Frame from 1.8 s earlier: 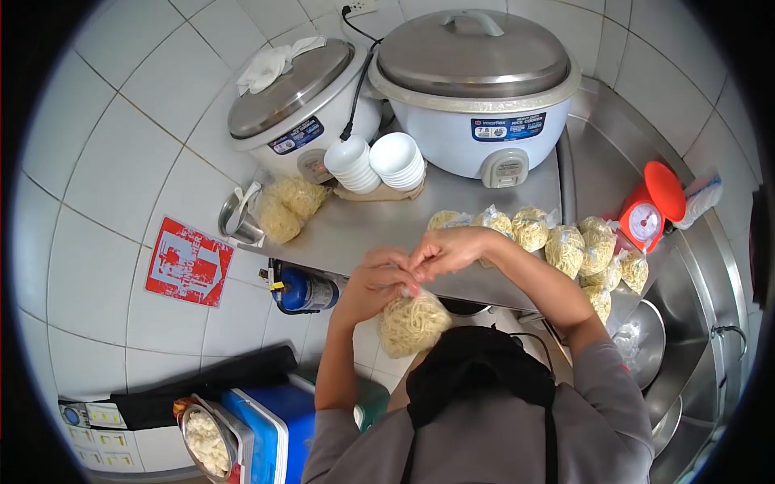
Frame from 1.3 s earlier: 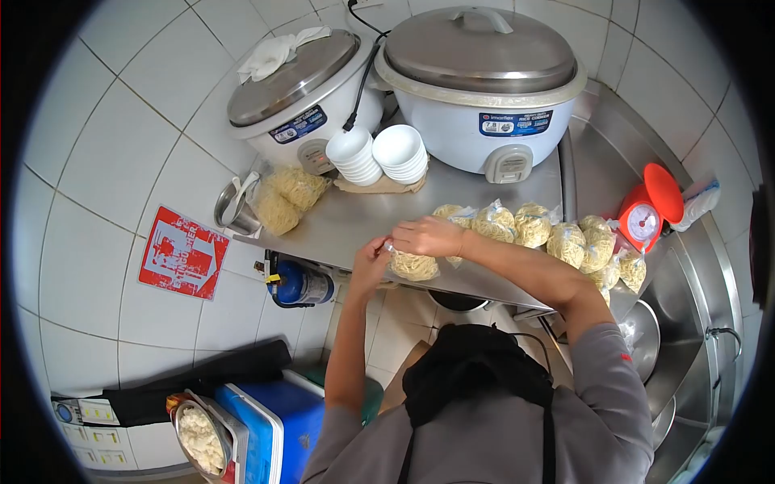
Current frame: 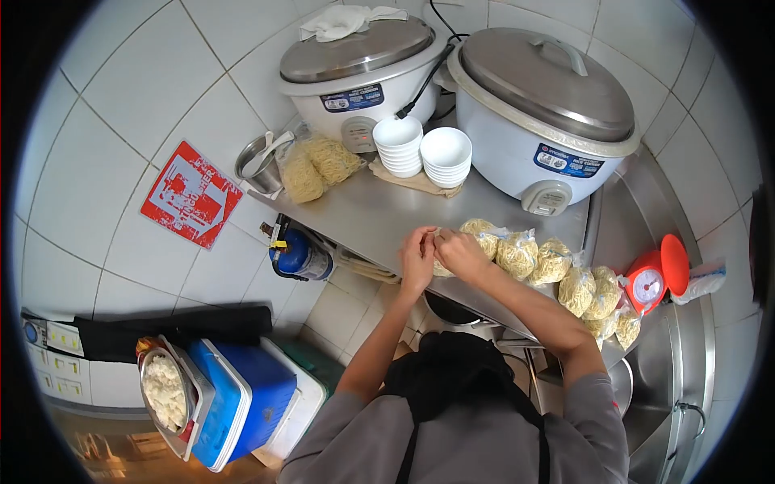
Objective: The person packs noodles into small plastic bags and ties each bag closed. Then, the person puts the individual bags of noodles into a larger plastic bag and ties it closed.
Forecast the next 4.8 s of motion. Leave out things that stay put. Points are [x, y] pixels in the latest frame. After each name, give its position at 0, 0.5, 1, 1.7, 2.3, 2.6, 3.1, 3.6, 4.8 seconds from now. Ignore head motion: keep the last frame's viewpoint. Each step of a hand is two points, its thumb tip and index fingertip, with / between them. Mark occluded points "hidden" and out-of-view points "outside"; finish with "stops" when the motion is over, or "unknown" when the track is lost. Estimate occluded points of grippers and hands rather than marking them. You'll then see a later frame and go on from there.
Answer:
small clear bag of yellow noodles: [440, 259] [440, 232] [414, 215] [423, 216] stops
small clear bag of yellow noodles: [302, 179] [302, 179] [303, 179] [324, 214] [356, 226] [373, 232] [387, 236] [396, 233] [407, 150]
left hand: [430, 236]/[431, 233] [426, 220]/[420, 208] [300, 171]/[294, 170] [305, 207]/[290, 204] [329, 181]/[316, 168] [373, 207]/[360, 195] [391, 202]/[385, 199] [392, 205]/[387, 203] [371, 193]/[372, 183]
right hand: [438, 249]/[440, 243] [451, 211]/[454, 208] [426, 211]/[431, 207] [331, 195]/[320, 181] [339, 208]/[344, 193] [320, 198]/[327, 178] [359, 196]/[354, 189] [402, 199]/[402, 187] [377, 215]/[367, 226]

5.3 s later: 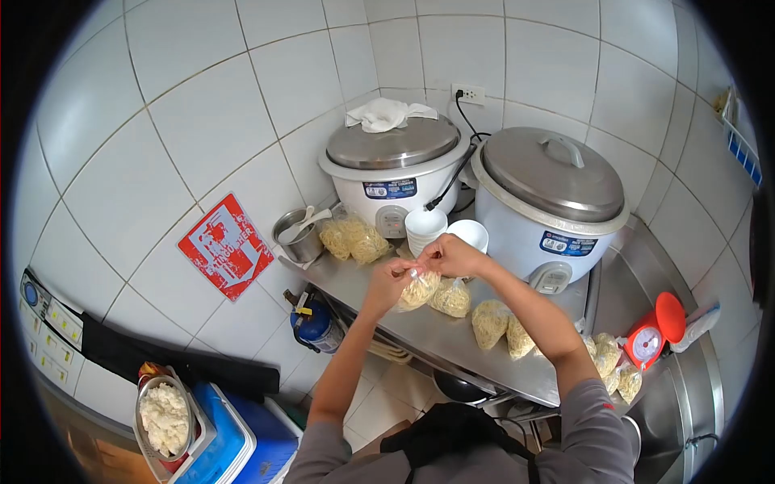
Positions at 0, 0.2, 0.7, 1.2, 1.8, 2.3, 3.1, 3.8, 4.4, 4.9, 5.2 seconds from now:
small clear bag of yellow noodles: [418, 288] [421, 300] [420, 320] [422, 326] [427, 305] stops
small clear bag of yellow noodles: [367, 243] [367, 243] [367, 243] [367, 243] [367, 243] [367, 240] [362, 257] [371, 264] [388, 293] stops
left hand: [419, 274]/[421, 271] [413, 273]/[418, 271] [415, 292]/[417, 291] [416, 295]/[419, 299] [420, 294]/[417, 285] [353, 217]/[347, 209] [349, 274]/[351, 269] [369, 270]/[345, 239] [395, 275]/[384, 265] [403, 271]/[396, 259] [403, 275]/[402, 265]
right hand: [428, 268]/[424, 270] [423, 274]/[420, 271] [421, 302]/[421, 298] [424, 304]/[424, 303] [422, 284]/[425, 280] [445, 285]/[442, 278] [357, 240]/[357, 239] [355, 240]/[369, 237] [373, 268]/[381, 267] [395, 276]/[392, 265] [392, 282]/[401, 284]

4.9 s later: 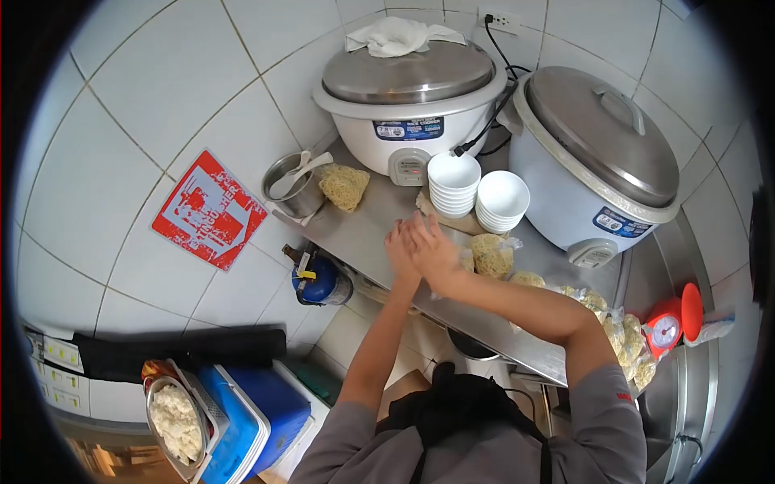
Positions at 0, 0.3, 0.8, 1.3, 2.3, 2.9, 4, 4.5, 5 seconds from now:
small clear bag of yellow noodles: [415, 266] [417, 267] [597, 252] [573, 349] [581, 362] [582, 368] [585, 348] stops
small clear bag of yellow noodles: [344, 186] [344, 186] [344, 186] [344, 186] [344, 186] [344, 186] [353, 183] [393, 194] [547, 335]
left hand: [425, 233]/[417, 218] [427, 239]/[425, 225] [567, 292]/[572, 285] [574, 337]/[578, 329] [591, 352]/[592, 353] [590, 353]/[604, 338] [354, 174]/[349, 181] [377, 175]/[381, 171] [507, 292]/[515, 288]
right hand: [418, 245]/[415, 230] [415, 252]/[426, 254] [591, 345]/[581, 360] [585, 334]/[582, 328] [596, 360]/[596, 358] [602, 356]/[606, 352] [603, 357]/[604, 350] [526, 315]/[526, 304] [550, 310]/[557, 290]

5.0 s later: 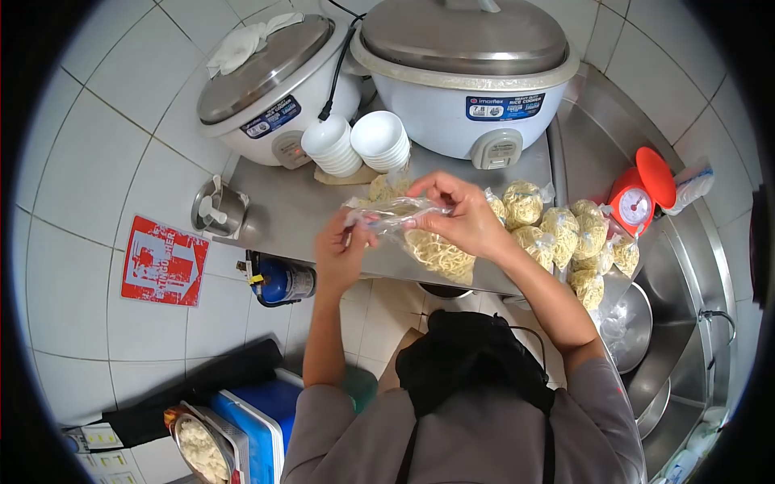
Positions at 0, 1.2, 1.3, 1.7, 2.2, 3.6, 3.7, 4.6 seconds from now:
small clear bag of yellow noodles: [436, 250] [425, 274] [424, 273] [421, 270] [479, 304] [492, 254] [494, 254] [524, 259]
left hand: [364, 223]/[371, 216] [428, 237]/[420, 223] [424, 237]/[415, 226] [430, 252]/[426, 245] [444, 297]/[445, 282] [479, 261]/[480, 261] [480, 262]/[481, 263] [500, 258]/[491, 238]
right hand: [411, 223]/[414, 200] [415, 238]/[410, 229] [425, 256]/[411, 243] [431, 238]/[441, 254] [445, 287]/[436, 293] [492, 266]/[494, 261] [491, 266]/[493, 259] [523, 290]/[529, 281]

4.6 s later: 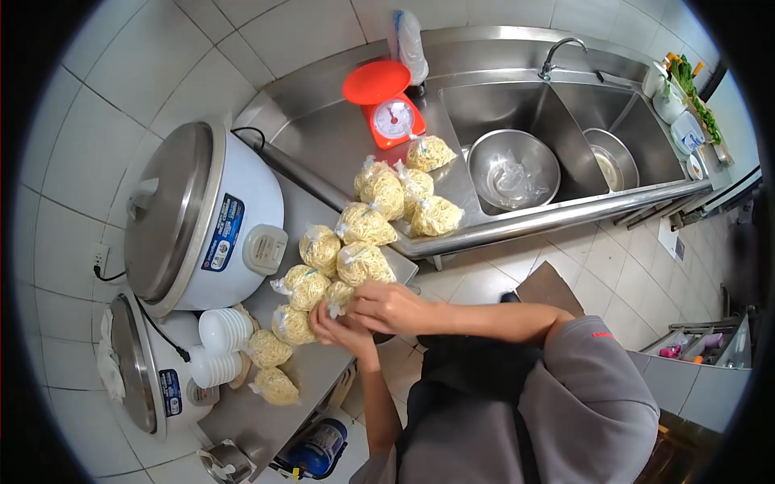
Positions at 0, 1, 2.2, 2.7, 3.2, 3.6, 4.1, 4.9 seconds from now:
left hand: [341, 308]/[323, 305] [659, 230]/[652, 236] [724, 247]/[721, 246] [745, 263]/[743, 263] [750, 299]/[748, 301] [747, 304]/[745, 305] [740, 348]/[739, 348] [735, 355]/[734, 355]
right hand: [361, 319]/[356, 310] [666, 279]/[663, 286] [731, 360]/[730, 362] unknown

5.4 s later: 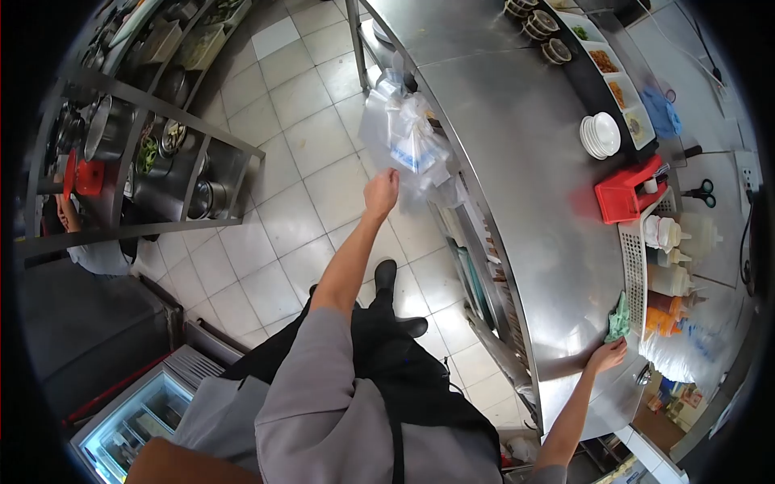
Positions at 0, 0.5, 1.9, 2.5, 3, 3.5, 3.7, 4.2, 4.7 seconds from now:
large translucent plastic bag: [420, 186] [440, 184] [458, 332] [507, 474] outside outside outside outside outside
left hand: [397, 173]/[393, 176] [448, 195]/[441, 195] [435, 375]/[438, 364] [507, 432]/[521, 420] [541, 477]/[544, 472] [559, 477]/[561, 470] [564, 478]/[559, 475] outside [584, 482]/[584, 481]
right hand: [620, 338]/[622, 337] [620, 341]/[622, 340] [558, 379]/[563, 375] [518, 472]/[513, 465] outside outside outside outside outside

